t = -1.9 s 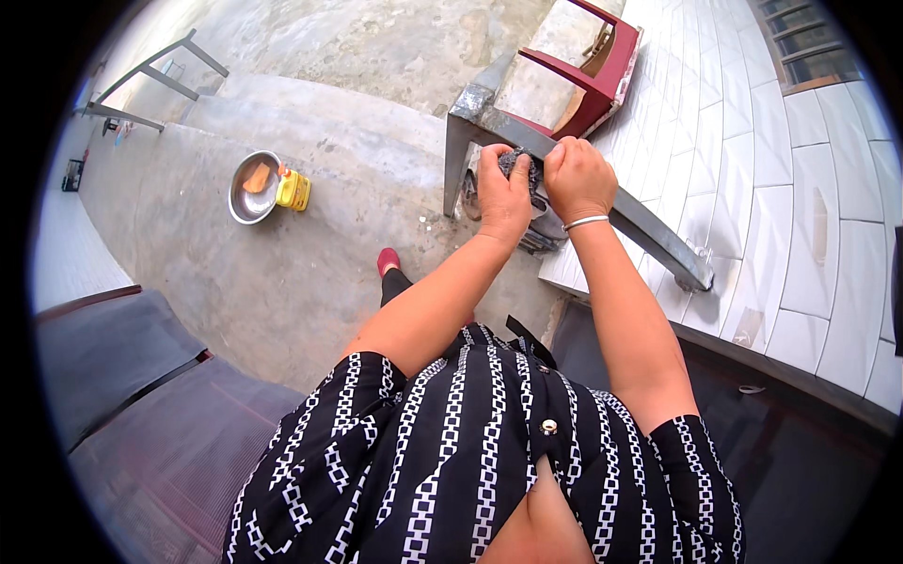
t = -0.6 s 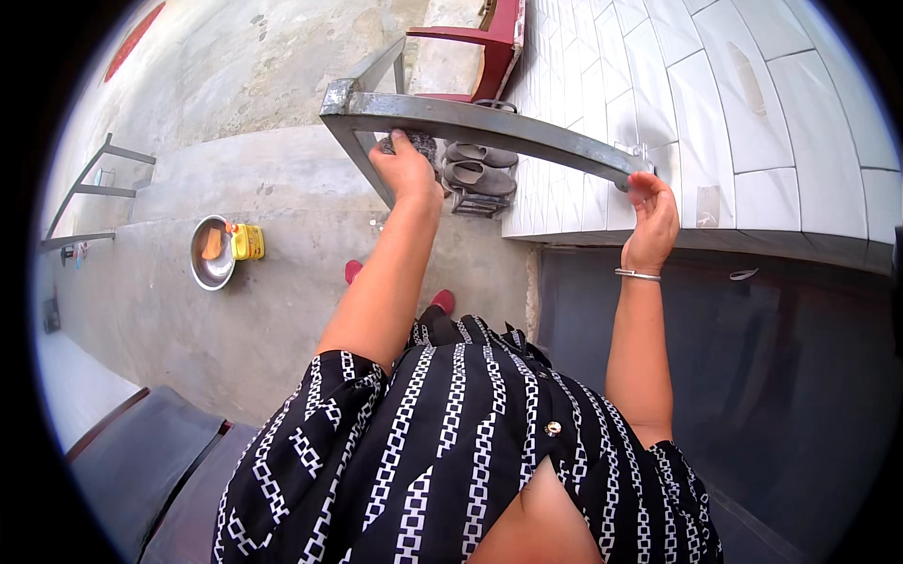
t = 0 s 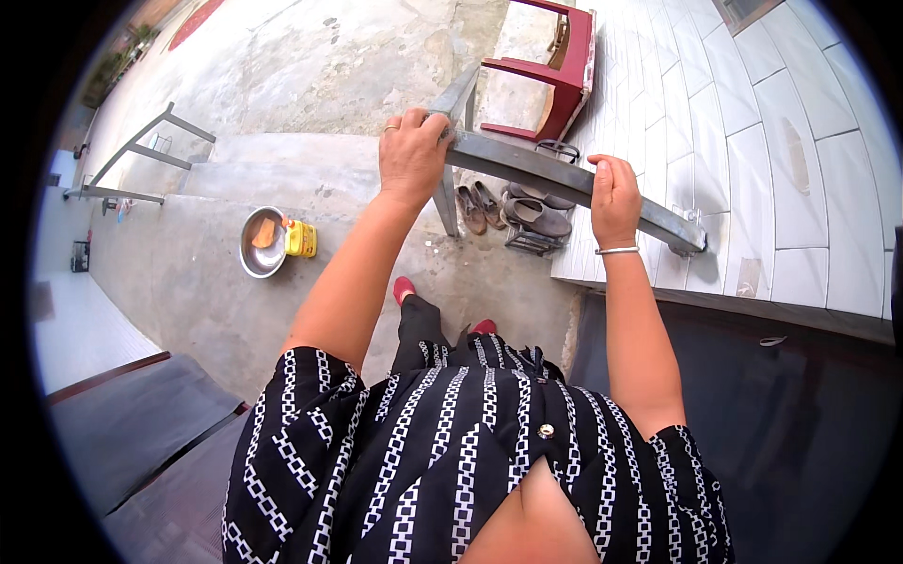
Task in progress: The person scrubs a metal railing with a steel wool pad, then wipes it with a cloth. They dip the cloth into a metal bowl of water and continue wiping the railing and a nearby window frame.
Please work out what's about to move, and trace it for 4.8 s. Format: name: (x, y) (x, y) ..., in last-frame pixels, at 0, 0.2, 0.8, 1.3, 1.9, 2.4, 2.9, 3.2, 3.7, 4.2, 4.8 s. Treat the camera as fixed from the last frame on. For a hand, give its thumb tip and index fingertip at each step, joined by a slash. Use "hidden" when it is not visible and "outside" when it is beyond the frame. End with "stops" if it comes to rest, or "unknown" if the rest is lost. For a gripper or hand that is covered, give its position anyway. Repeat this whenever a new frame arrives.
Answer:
steel wool pad: (442, 130) (441, 139) (431, 146) (439, 144) (448, 142) (451, 143) (456, 134) (463, 147) (474, 151) (284, 223) (218, 271)
left hand: (444, 132)/(442, 120) (447, 141)/(444, 131) (439, 135)/(438, 124) (446, 153)/(455, 148) (453, 137)/(453, 128) (453, 142)/(454, 131) (459, 140)/(458, 130) (462, 144)/(462, 133) (469, 157)/(467, 147) (274, 201)/(281, 198) (197, 268)/(208, 260)
right hand: (605, 163)/(595, 162) (576, 165)/(575, 169) (572, 164)/(572, 169) (570, 164)/(571, 169) (569, 165)/(572, 171) (565, 165)/(569, 173) (564, 163)/(567, 169) (566, 164)/(570, 171) (566, 166)/(569, 173) (583, 159)/(581, 156) (244, 191)/(243, 191)

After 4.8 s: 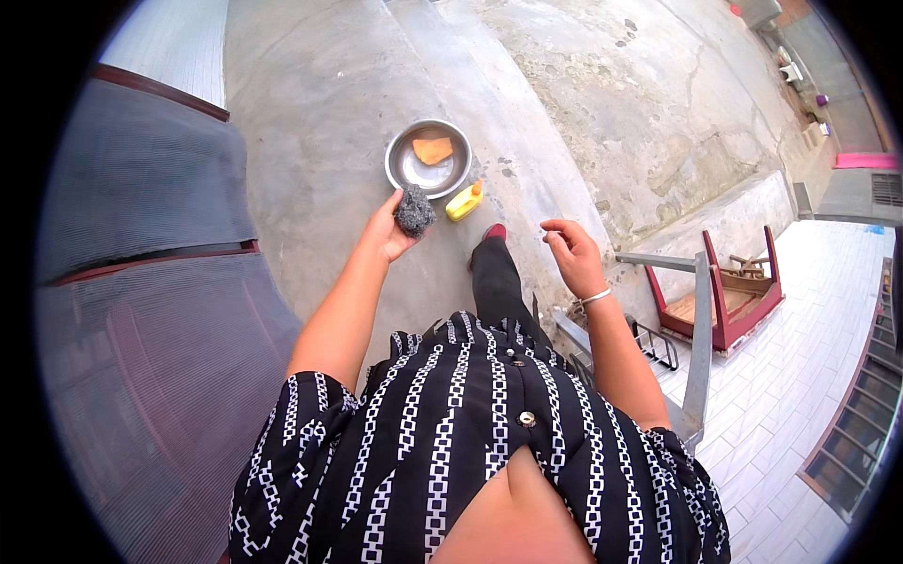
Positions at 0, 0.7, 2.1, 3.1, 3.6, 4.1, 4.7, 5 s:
steel wool pad: (413, 211) (404, 143) stops
orange cloth: (432, 149) (432, 149) (383, 90) (381, 61) (380, 46) (396, 19) (192, 44) hidden
left hand: (398, 187)/(416, 191) (390, 156)/(388, 166) (378, 68)/(387, 69) (395, 60)/(396, 64) (385, 51)/(386, 46) (380, 19)/(390, 10) (181, 31)/(193, 41) unknown
right hand: (549, 235)/(544, 228) (450, 138)/(451, 135) (383, 61)/(385, 66) (370, 26)/(370, 34) (369, 17)/(367, 26) outside (151, 37)/(156, 38) unknown

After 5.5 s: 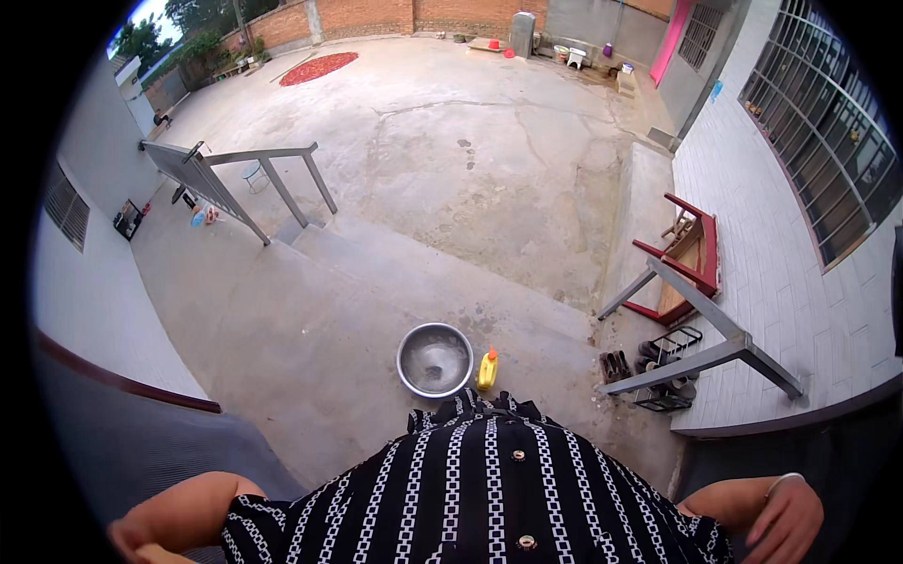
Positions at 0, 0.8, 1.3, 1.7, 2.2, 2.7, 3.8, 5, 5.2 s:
orange cloth: (162, 556) hidden hidden hidden hidden hidden (777, 401) (773, 394) (769, 379)
left hand: (273, 483)/(280, 475) (388, 433)/(390, 434) (396, 430)/(399, 432) (395, 433)/(398, 435) (391, 440)/(396, 444) (385, 452)/(390, 456) (758, 390)/(755, 384) (775, 391)/(777, 380) (766, 385)/(768, 371)
right hand: (775, 554)/(763, 558) (596, 446)/(594, 448) (585, 425)/(584, 426) (582, 422)/(582, 424) (581, 420)/(581, 421) (590, 463)/(589, 465) (805, 399)/(798, 395) (777, 395)/(784, 383) (764, 385)/(774, 372)

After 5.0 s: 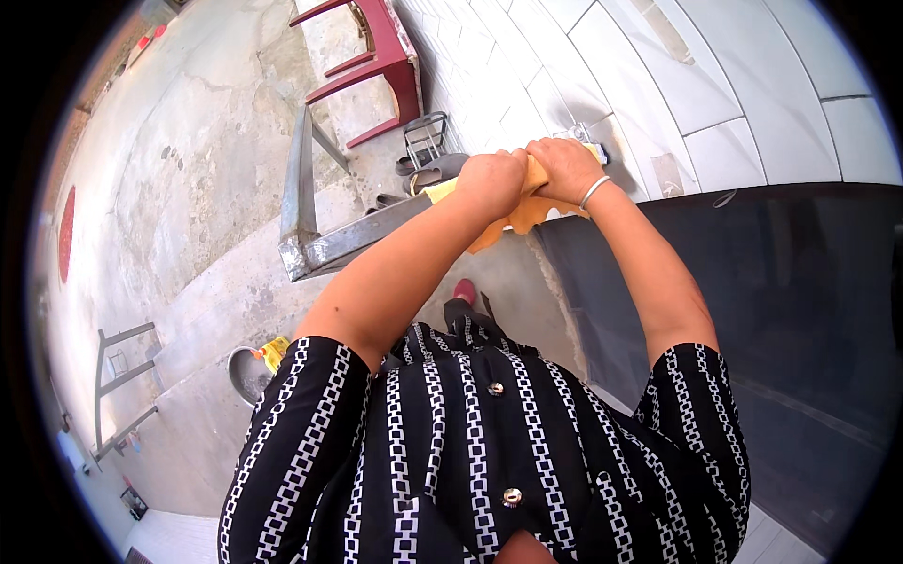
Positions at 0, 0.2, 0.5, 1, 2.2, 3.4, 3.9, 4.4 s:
orange cloth: (516, 197) (472, 190) (371, 224) (477, 194) (345, 242) (323, 193) (322, 146) (314, 129)
left hand: (518, 190)/(508, 169) (471, 208)/(456, 183) (361, 253)/(349, 222) (466, 209)/(466, 174) (321, 264)/(325, 224) (326, 207)/(336, 209) (328, 156)/(339, 157) (316, 136)/(326, 139)
right hand: (531, 189)/(535, 160) (473, 204)/(476, 172) (369, 239)/(369, 212) (485, 193)/(487, 172) (345, 251)/(343, 224) (335, 208)/(351, 189) (325, 157)/(336, 147) (317, 133)/(324, 130)

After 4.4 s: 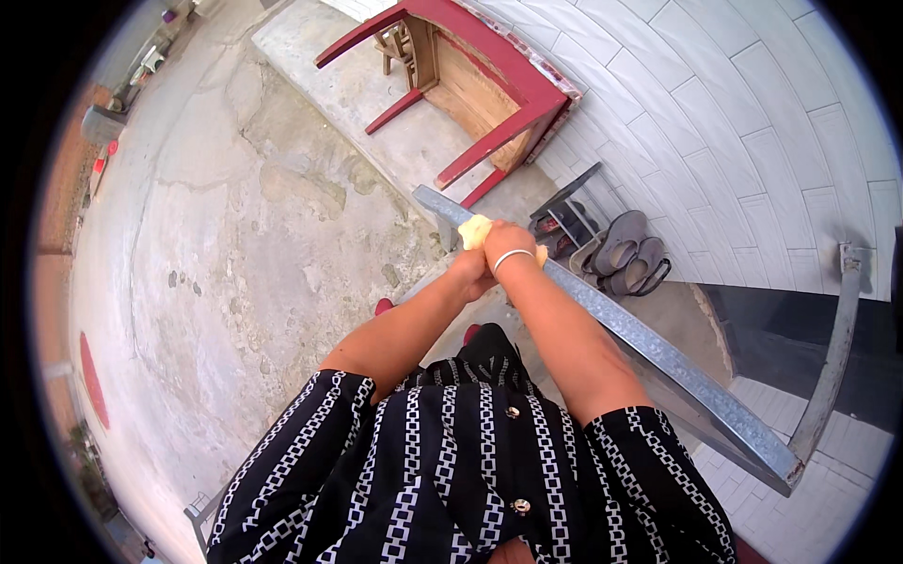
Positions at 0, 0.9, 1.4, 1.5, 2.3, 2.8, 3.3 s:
orange cloth: (483, 234) (446, 205) (440, 208) (436, 207) (405, 201) (551, 266) (739, 418)
left hand: (495, 245)/(507, 245) (428, 206)/(429, 214) (433, 202)/(435, 194) (425, 200)/(426, 194) (403, 198)/(409, 197) (533, 252)/(566, 254) (734, 404)/(772, 404)
right hand: (495, 240)/(501, 232) (455, 212)/(460, 207) (442, 218)/(466, 205) (441, 217)/(466, 205) (414, 213)/(426, 209) (531, 249)/(558, 283) (737, 400)/(751, 432)

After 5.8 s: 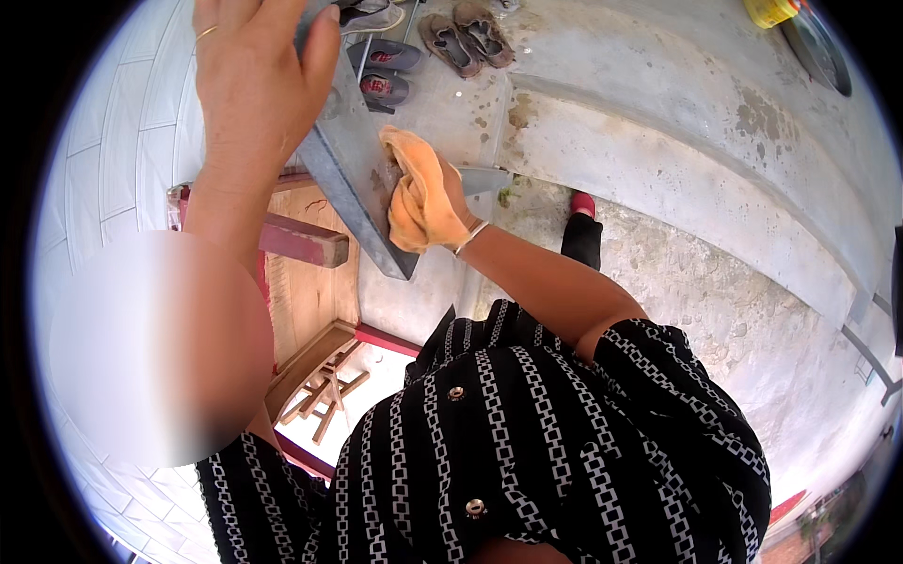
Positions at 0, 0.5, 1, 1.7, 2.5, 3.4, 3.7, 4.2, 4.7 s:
orange cloth: (419, 195) (505, 178) (417, 147) (776, 406) (809, 271) hidden hidden hidden (815, 58)
right hand: (403, 180)/(395, 142) (487, 185)/(490, 182) (408, 158)/(397, 154) (796, 466)/(810, 431) (837, 291)/(831, 279) unknown

